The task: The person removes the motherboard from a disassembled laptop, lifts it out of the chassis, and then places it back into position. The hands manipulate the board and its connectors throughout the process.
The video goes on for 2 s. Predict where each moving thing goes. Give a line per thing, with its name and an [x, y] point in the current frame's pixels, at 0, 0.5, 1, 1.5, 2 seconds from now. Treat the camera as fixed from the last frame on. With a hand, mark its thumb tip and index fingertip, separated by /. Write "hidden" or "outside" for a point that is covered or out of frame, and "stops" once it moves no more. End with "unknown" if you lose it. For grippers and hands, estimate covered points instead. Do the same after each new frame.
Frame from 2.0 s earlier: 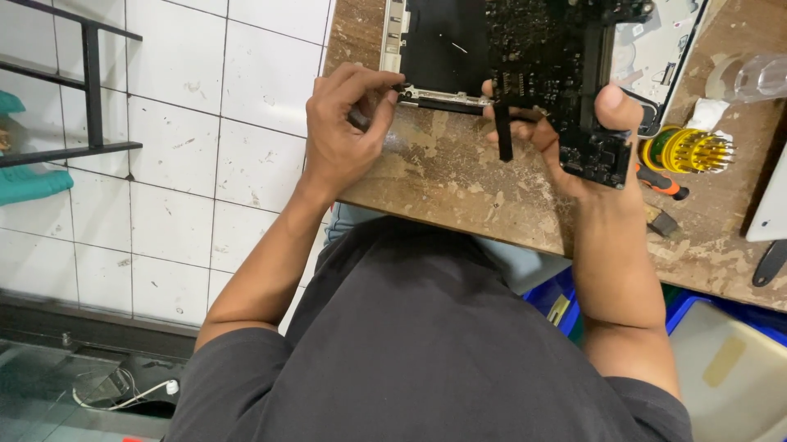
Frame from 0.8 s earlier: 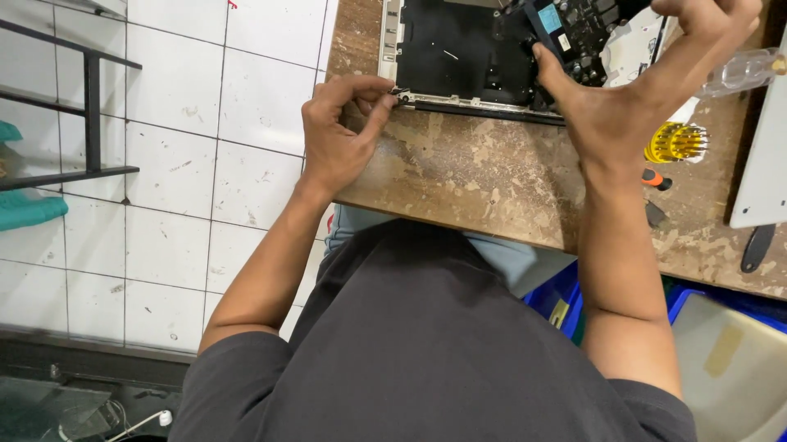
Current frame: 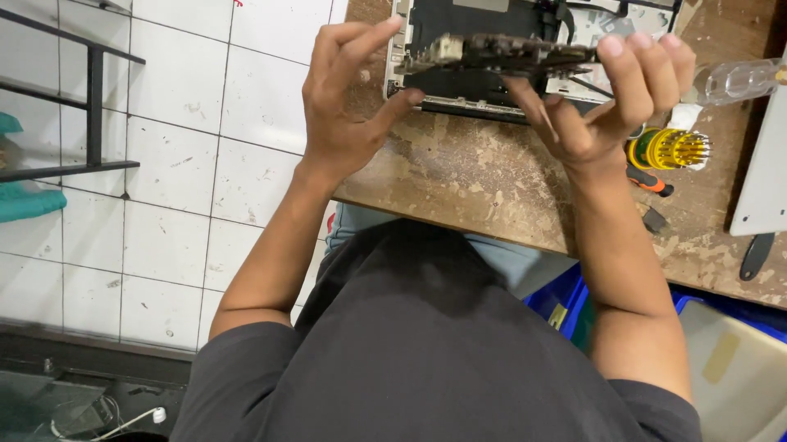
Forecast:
black laptop motherboard: [510, 54] [492, 98] [482, 66] [494, 56] [482, 46]
left hand: [419, 89]/[390, 26] [436, 96]/[444, 95] [427, 55]/[432, 64] [432, 17]/[446, 29] [404, 27]/outside
right hand: [504, 72]/[556, 96] [589, 161]/[609, 122] [525, 128]/[571, 46] [528, 118]/[543, 114] [516, 105]/[537, 108]

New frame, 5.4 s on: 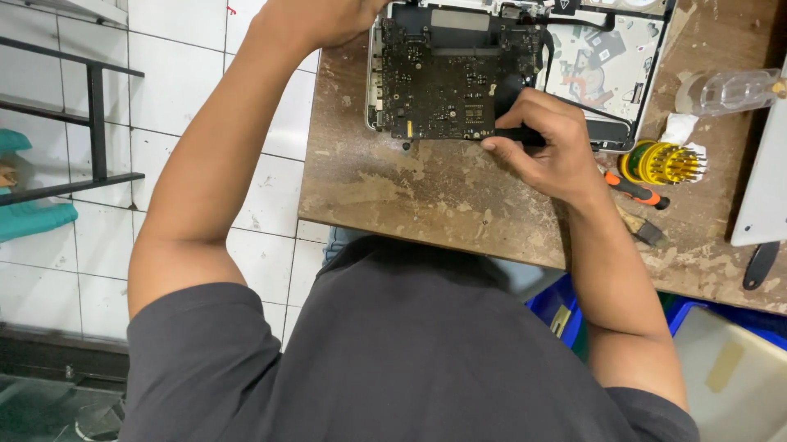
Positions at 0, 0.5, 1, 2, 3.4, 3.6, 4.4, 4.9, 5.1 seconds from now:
black laptop motherboard: [451, 76] [450, 64] [445, 61] [445, 61] [442, 64] [442, 65] [437, 67] stops
right hand: [482, 133]/[494, 129] [478, 126]/[502, 119] [476, 116]/[495, 113] [472, 113]/[489, 109] [466, 123]/[495, 101] [463, 130]/[489, 57] outside outside outside

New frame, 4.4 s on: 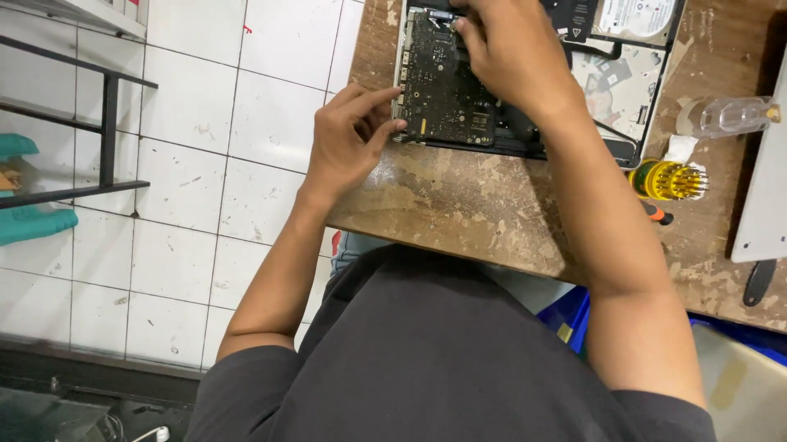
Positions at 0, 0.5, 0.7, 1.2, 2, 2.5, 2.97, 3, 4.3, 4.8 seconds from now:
left hand: [407, 123]/[400, 93] [402, 126]/[399, 96] [402, 124]/[398, 95] [401, 123]/[396, 93] [400, 115]/[398, 88] [400, 116]/[397, 87] [396, 121]/[398, 102] [392, 117]/[395, 103] unknown
right hand: [462, 22]/[460, 8] [449, 18]/[446, 10] [447, 22]/[446, 9] [437, 10]/[447, 19] [448, 16]/[449, 21] [474, 165]/[473, 51] [487, 162]/[471, 70] [488, 164]/[471, 71] [489, 145]/[474, 56] [493, 147]/[474, 63]

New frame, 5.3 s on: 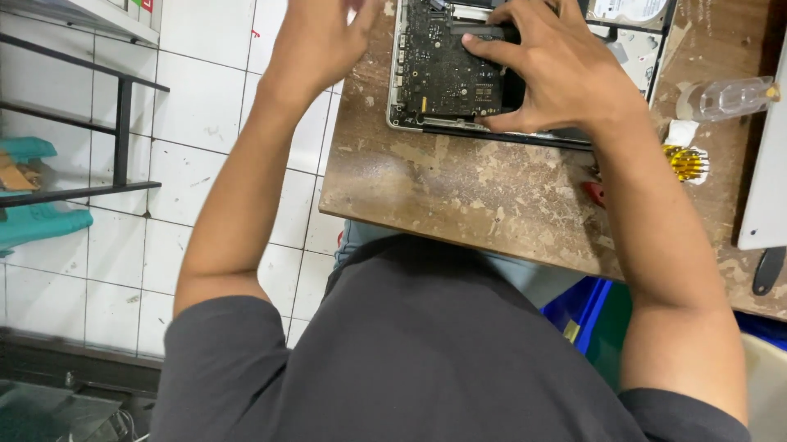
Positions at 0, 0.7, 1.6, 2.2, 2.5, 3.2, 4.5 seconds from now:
left hand: outside/[368, 4] [412, 136]/[405, 127] [417, 142]/[407, 129] [406, 92]/[393, 71] [406, 89]/[389, 61] [415, 46]/[399, 23] [406, 28]/[400, 24]
right hand: [489, 128]/[468, 39] [489, 123]/[470, 34] [473, 140]/[462, 44] [470, 134]/[460, 41] stops

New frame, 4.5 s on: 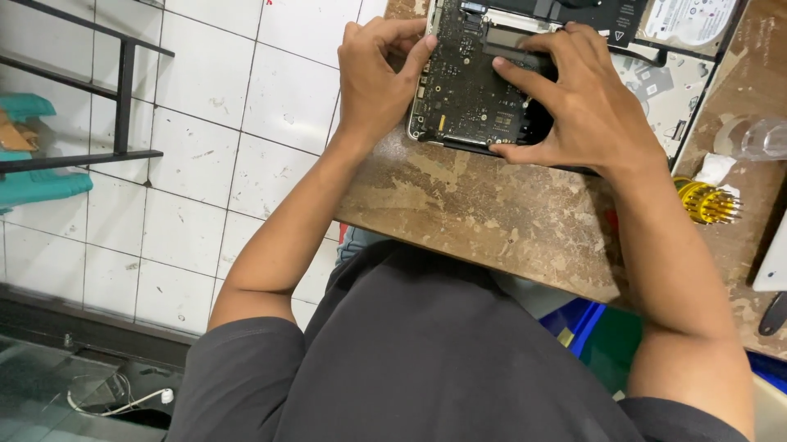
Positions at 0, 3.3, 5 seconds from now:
left hand: [438, 39]/[432, 32] [473, 41]/outside [466, 27]/outside
right hand: [492, 149]/[497, 59] [503, 157]/[496, 84] [522, 151]/[521, 85]

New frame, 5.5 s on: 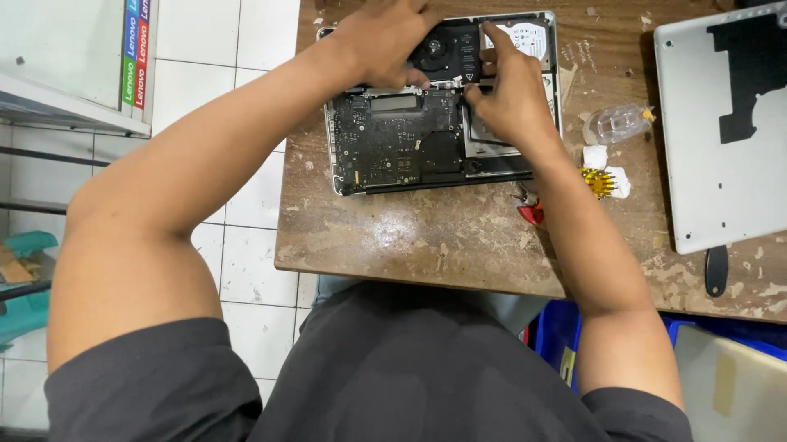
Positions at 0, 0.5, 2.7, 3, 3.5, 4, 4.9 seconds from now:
left hand: [426, 92]/[438, 15] [422, 80]/[430, 38] unknown
right hand: [469, 90]/[488, 21] [476, 83]/[490, 29] [472, 83]/[475, 45] [427, 86]/[419, 62] [369, 89]/[337, 54] [363, 91]/[336, 44] [355, 93]/[351, 56]

